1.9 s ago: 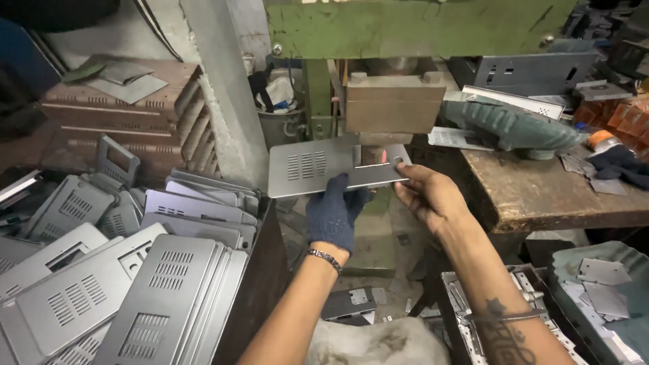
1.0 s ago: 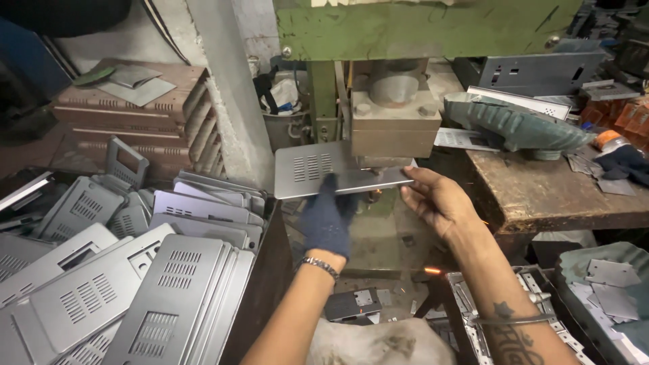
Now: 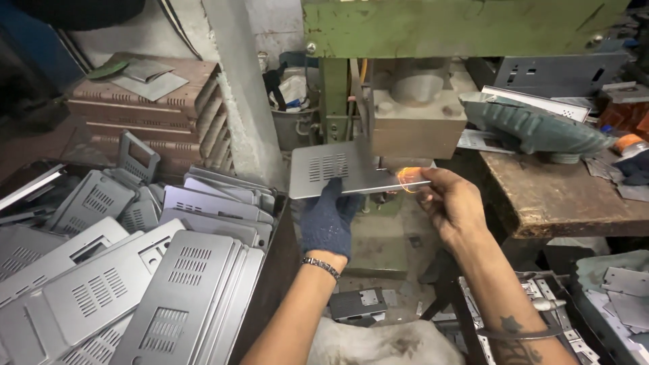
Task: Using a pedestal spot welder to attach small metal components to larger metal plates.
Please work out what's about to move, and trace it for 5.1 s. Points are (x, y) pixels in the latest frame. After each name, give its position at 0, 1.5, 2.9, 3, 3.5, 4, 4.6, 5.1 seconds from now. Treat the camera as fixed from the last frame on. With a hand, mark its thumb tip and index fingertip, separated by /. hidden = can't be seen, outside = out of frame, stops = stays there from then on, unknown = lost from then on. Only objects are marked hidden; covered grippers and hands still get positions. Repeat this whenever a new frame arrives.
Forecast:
vented metal plate with square cutout: (357, 168) (373, 163) (371, 165) (371, 165) (372, 165) (371, 164) (361, 163) (341, 169)
left hand: (334, 183)/(326, 172) (346, 178)/(341, 170) (346, 178)/(340, 171) (345, 179)/(340, 171) (347, 178)/(342, 171) (340, 176)/(340, 169) (334, 175)/(329, 163) (322, 193)/(324, 184)
right hand: (429, 171)/(420, 173) (440, 173)/(437, 176) (440, 172)/(438, 177) (439, 173)/(436, 177) (440, 174)/(438, 177) (450, 177)/(446, 176) (439, 179)/(434, 181) (414, 177)/(411, 175)

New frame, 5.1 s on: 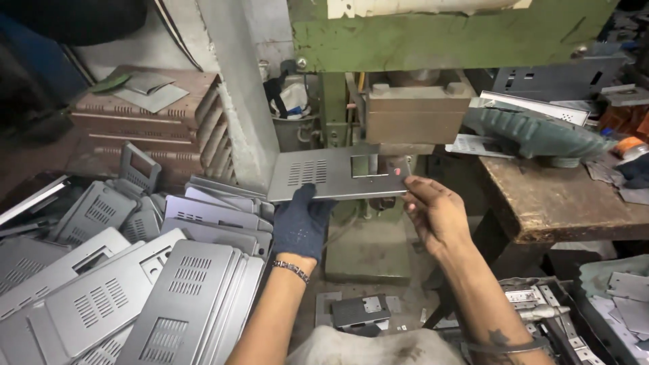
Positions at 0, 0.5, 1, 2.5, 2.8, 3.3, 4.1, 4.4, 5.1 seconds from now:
vented metal plate with square cutout: (340, 174) (346, 173) (346, 174) (358, 184) (364, 189) (416, 206) (537, 296) (647, 308) (568, 281)
left hand: (322, 198)/(323, 189) (314, 187)/(313, 178) (312, 186)/(314, 179) (330, 213)/(325, 191) (342, 222)/(334, 198) (389, 242)/(387, 220) (531, 246)/(519, 245) (580, 323)/(572, 314) (541, 319)/(533, 297)
right hand: (413, 181)/(410, 180) (420, 180)/(416, 180) (417, 181)/(411, 180) (441, 219)/(435, 204) (444, 223)/(446, 205) (499, 232)/(496, 232) (590, 282)/(565, 266) outside outside

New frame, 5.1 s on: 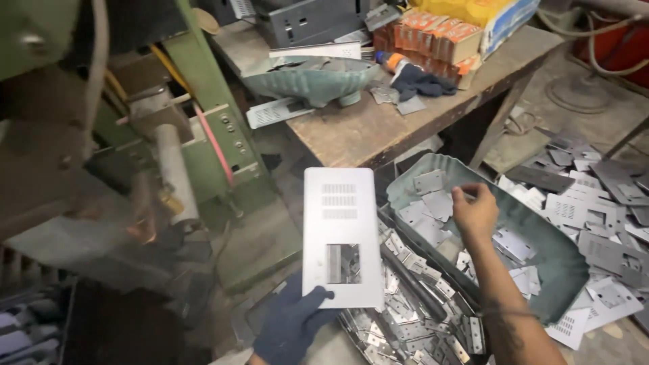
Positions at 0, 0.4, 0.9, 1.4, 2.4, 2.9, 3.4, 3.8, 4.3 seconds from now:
vented metal plate with square cutout: (342, 238) (334, 239) (325, 231) (273, 255) (222, 288) (217, 289) (220, 282) (184, 253) (125, 221)
small metal hinged flap: (438, 206) (446, 212) (430, 209) (290, 285) (235, 312) (231, 313) (234, 308) (203, 276) (147, 232)
left hand: (321, 291)/(325, 264) (318, 292)/(320, 266) (306, 291)/(308, 265) (252, 323)/(261, 291) (195, 348)/(209, 334) (191, 349)/(203, 330) (191, 345)/(201, 321) (155, 323)/(165, 294) (94, 276)/(104, 259)
right hand: (457, 187)/(465, 186) (430, 229)/(456, 211) (448, 199)/(447, 194) (287, 274)/(291, 255) (253, 288)/(256, 280) (249, 286)/(252, 280) (252, 284)/(256, 275) (225, 246)/(231, 239) (168, 200)/(179, 199)

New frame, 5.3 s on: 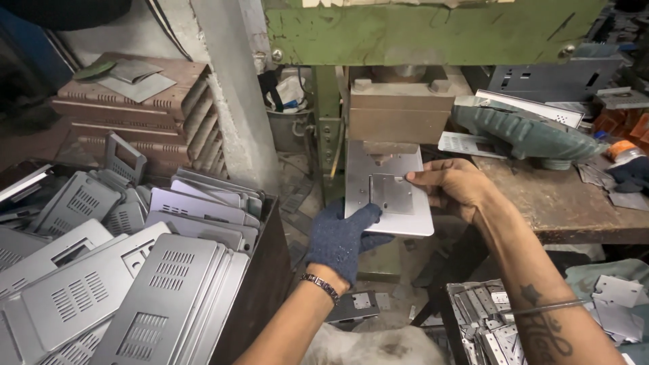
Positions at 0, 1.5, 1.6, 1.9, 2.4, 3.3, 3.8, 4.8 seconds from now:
small metal hinged flap: (391, 195) (390, 178) (391, 179) (383, 194) (386, 183) (389, 180) (390, 187) (390, 177)
left hand: (372, 208)/(374, 199) (362, 198)/(370, 197) (361, 199)/(371, 200) (353, 218)/(359, 205) (357, 198)/(366, 196) (357, 198)/(366, 199) (357, 201)/(366, 200) (356, 191)/(365, 191)
right hand: (410, 176)/(414, 177) (415, 160)/(419, 157) (415, 159)/(419, 160) (405, 178)/(405, 175) (407, 164)/(412, 166) (409, 162)/(416, 165) (415, 164)/(418, 161) (418, 155)/(419, 157)

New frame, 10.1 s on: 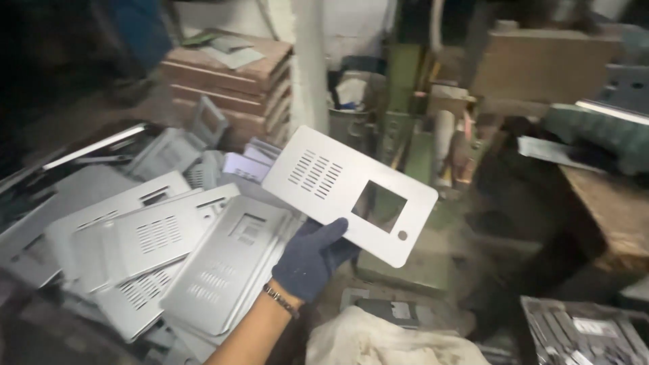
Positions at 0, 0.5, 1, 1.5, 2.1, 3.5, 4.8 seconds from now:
vented metal plate with square cutout: (350, 196) (306, 169) (272, 197) (226, 234) stops
long flat metal file: hidden hidden (613, 307) (518, 174) (492, 167) (514, 186) (513, 193)
left hand: (339, 220)/(346, 199) (320, 195)/(322, 183) unknown

